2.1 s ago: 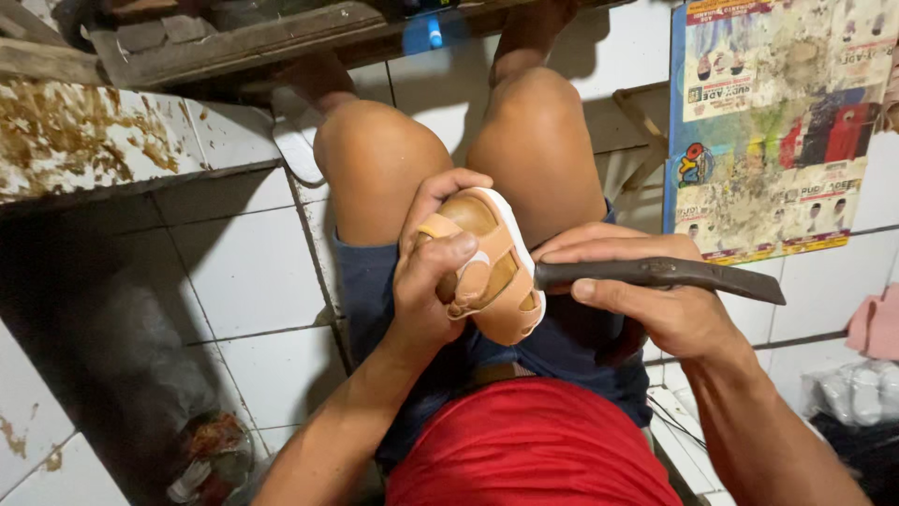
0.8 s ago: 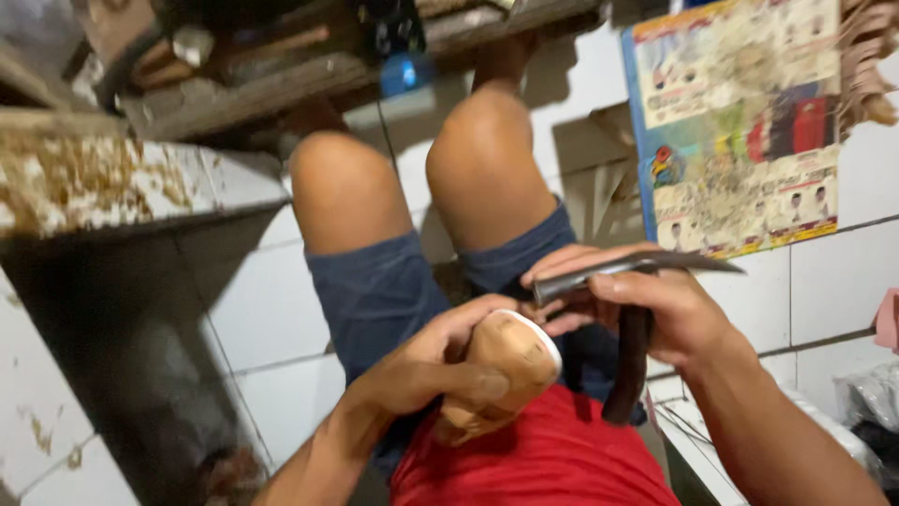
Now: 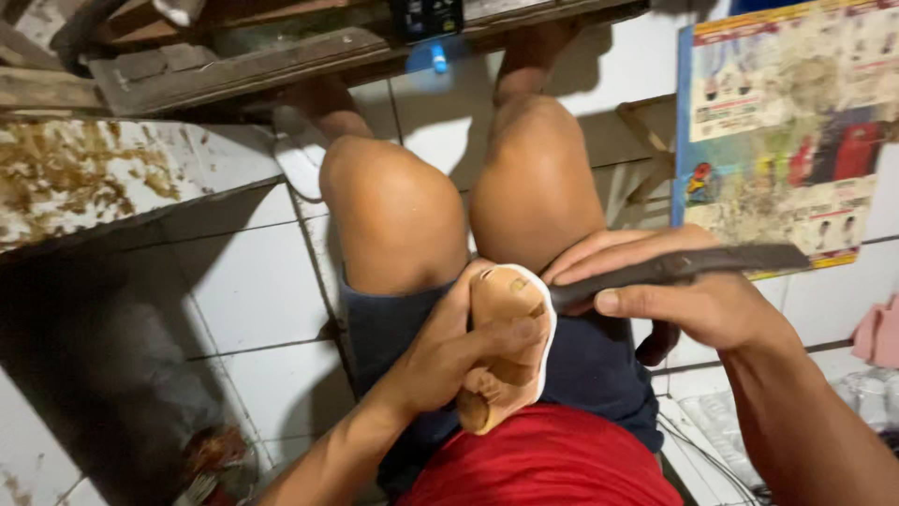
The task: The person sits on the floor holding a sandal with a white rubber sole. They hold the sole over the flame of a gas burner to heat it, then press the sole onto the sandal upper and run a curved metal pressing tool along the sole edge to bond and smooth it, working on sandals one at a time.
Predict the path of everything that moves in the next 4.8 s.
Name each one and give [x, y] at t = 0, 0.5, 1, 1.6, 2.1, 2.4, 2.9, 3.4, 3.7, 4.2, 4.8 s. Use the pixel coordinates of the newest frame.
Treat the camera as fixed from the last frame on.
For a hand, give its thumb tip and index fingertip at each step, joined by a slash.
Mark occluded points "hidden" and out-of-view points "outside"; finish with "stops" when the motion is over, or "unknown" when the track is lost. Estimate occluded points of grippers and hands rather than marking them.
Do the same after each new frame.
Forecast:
tan sandal with white sole: [506, 344] [504, 343] [506, 329] [500, 308] [497, 307] [499, 308] [505, 313] [508, 321] [510, 319] [530, 316] [552, 331]
dark curved metal hammer-like pressing tool: [674, 270] [668, 321] [673, 349] [664, 384] [659, 344] [663, 322] [662, 308] [689, 298] [702, 285] [722, 252] [673, 213]
left hand: [530, 325]/[522, 292] [504, 296]/[519, 281] [507, 286]/[520, 275] [503, 273]/[513, 257] [506, 281]/[502, 247] [497, 275]/[509, 251] [506, 281]/[511, 253] [534, 314]/[519, 277] [543, 318]/[518, 284] [564, 341]/[535, 302] [578, 359]/[545, 294]
right hand: [603, 309]/[568, 283] [603, 343]/[571, 316] [600, 363]/[573, 334] [583, 359]/[574, 326] [581, 337]/[560, 306] [595, 327]/[566, 297] [604, 304]/[576, 276] [606, 307]/[578, 278] [619, 303]/[585, 267] [637, 296]/[598, 278] [603, 304]/[567, 290]

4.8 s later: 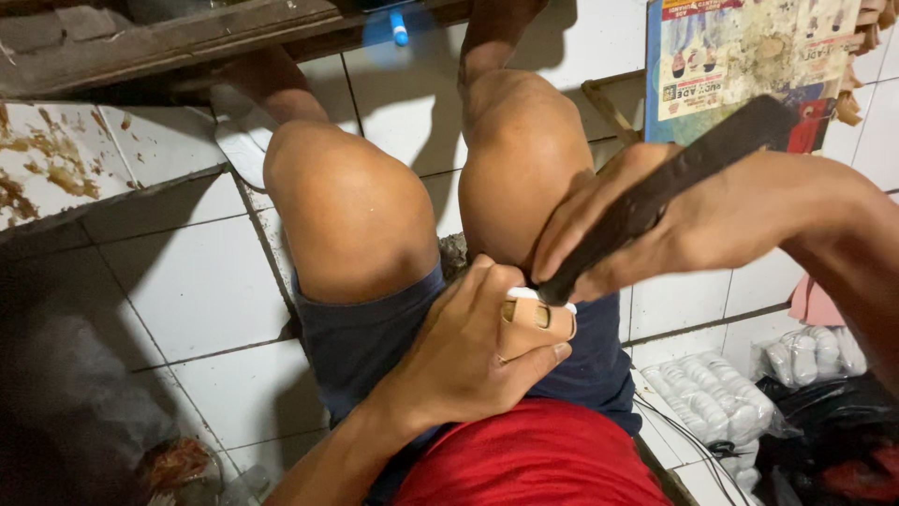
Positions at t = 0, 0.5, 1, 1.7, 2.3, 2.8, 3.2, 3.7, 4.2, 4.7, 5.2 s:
tan sandal with white sole: [534, 323] [539, 381] [431, 224] [432, 241] [446, 260] [476, 253] [469, 295] [476, 291] [476, 300] [481, 294] [537, 310]
dark curved metal hammer-like pressing tool: [657, 197] [694, 212] [611, 307] [639, 311] [653, 301] [670, 256] [647, 297] [657, 276] [657, 289] [675, 274] [677, 169]
left hand: [561, 350]/[525, 286] [530, 395]/[474, 284] [424, 197]/[416, 166] [458, 244]/[351, 178] [490, 277]/[386, 206] [524, 285]/[445, 184] [458, 282]/[444, 202] [484, 288]/[473, 211] [483, 296]/[475, 216] [518, 323]/[507, 247] [586, 405]/[527, 224]
right hand: [588, 295]/[549, 281] [651, 243]/[595, 237] [603, 306]/[554, 258] [557, 327]/[526, 296] [577, 319]/[545, 292] [593, 299]/[560, 278] [580, 317]/[553, 295] [564, 290]/[537, 258] [572, 313]/[543, 284] [565, 294]/[537, 263] [662, 167]/[670, 136]

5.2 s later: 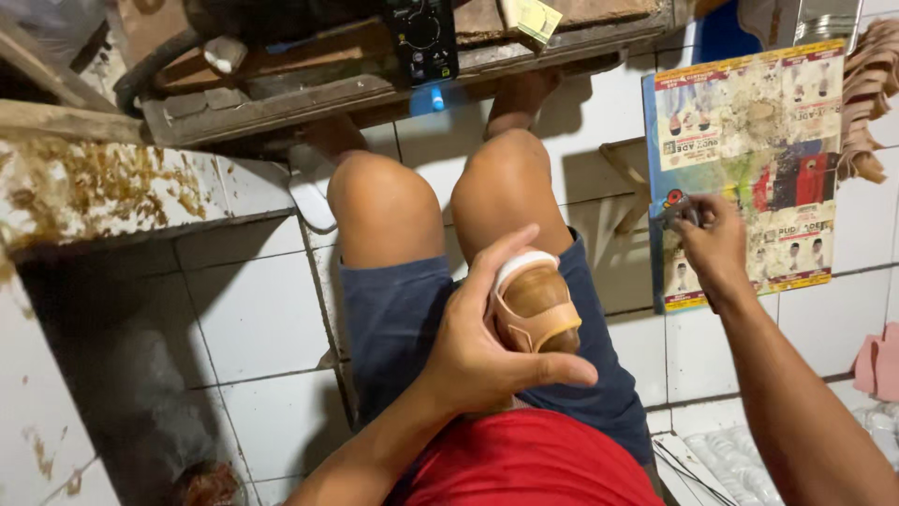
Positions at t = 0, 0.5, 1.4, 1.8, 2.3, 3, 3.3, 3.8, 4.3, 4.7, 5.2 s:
tan sandal with white sole: [537, 304] [548, 299] [565, 368] [552, 389] [576, 277] [575, 279] [593, 300] [556, 337] [560, 365] [555, 347] [568, 359]
dark curved metal hammer-like pressing tool: [688, 215] [684, 234] stops
left hand: [576, 382]/[531, 237] [601, 352]/[535, 226] [610, 433]/[593, 333] [606, 447]/[586, 340] [579, 259]/[595, 239] [569, 278]/[570, 232] [589, 347]/[592, 258] [578, 385]/[536, 274] [598, 405]/[513, 359] [582, 372]/[504, 333] [574, 410]/[502, 358]
right hand: [672, 212]/[677, 185] [572, 357]/[596, 264] [575, 433]/[564, 292] [563, 446]/[553, 313] [571, 342]/[593, 346] [581, 284]/[587, 208] [603, 316]/[595, 253] [543, 364]/[598, 317] [554, 377]/[618, 346] [536, 380]/[608, 341] [580, 371]/[629, 346]

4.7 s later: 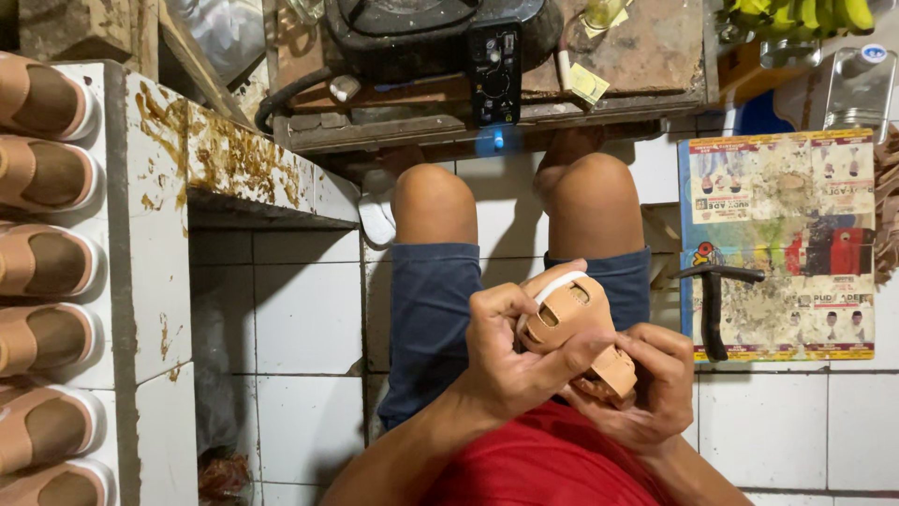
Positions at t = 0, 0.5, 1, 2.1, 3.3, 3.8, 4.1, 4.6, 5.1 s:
tan sandal with white sole: [576, 335] [587, 343] [587, 348] [796, 284] [720, 171] [554, 237] [542, 254] [508, 265] [516, 262]
dark curved metal hammer-like pressing tool: [712, 285] [712, 285] [712, 285] [712, 285] [712, 285] [712, 285] [712, 285] [712, 285] [687, 305]
left hand: [597, 346]/[533, 303] [586, 372]/[530, 313] [562, 384]/[517, 308] [547, 313]/[556, 272] [590, 274]/[569, 208] [552, 263]/[562, 204] [541, 304]/[528, 199] [494, 264]/[499, 230] [511, 265]/[497, 217]
right hand: [557, 378]/[625, 340] [599, 377]/[644, 345] [607, 374]/[627, 357] [782, 275]/[818, 289] [748, 215]/[699, 190] [635, 273]/[584, 222] [615, 283]/[557, 229] [688, 290]/[734, 245] [670, 285]/[626, 273]

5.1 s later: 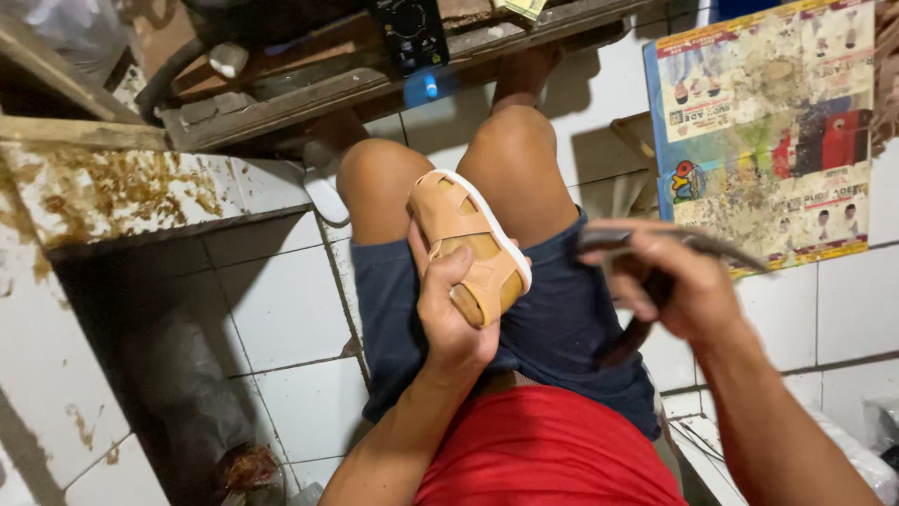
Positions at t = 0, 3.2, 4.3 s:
tan strappy sandal upper on a last: hidden outside [393, 40]
left hand: [460, 256]/[438, 195] outside [364, 164]/[350, 171]
right hand: [644, 237]/[595, 228] [449, 103]/[500, 32] [693, 66]/[606, 112]

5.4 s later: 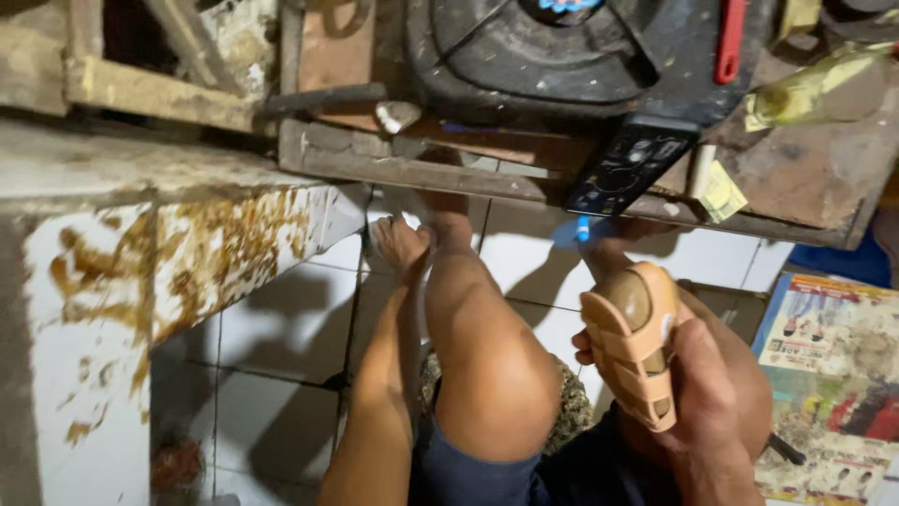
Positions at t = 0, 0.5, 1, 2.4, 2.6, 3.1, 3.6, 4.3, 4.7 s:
tan strappy sandal upper on a last: [635, 342] [622, 337] [604, 289] [614, 283] [610, 285] [652, 301] [700, 315] outside [672, 245]
white rubber sole: [398, 222] [397, 240] [448, 125] outside outside outside outside [398, 292] [513, 215]
left hand: [426, 204]/[397, 204] [409, 234]/[408, 227] [443, 151]/[470, 78] outside outside outside outside [398, 266]/[403, 211] [511, 200]/[523, 163]
right hand: [695, 322]/[634, 283] [685, 313]/[608, 265] [679, 270]/[590, 251] [669, 258]/[602, 232] [663, 259]/[598, 234] [700, 273]/[635, 240] [744, 270]/[677, 236] outside/[841, 293] [764, 234]/[677, 200]

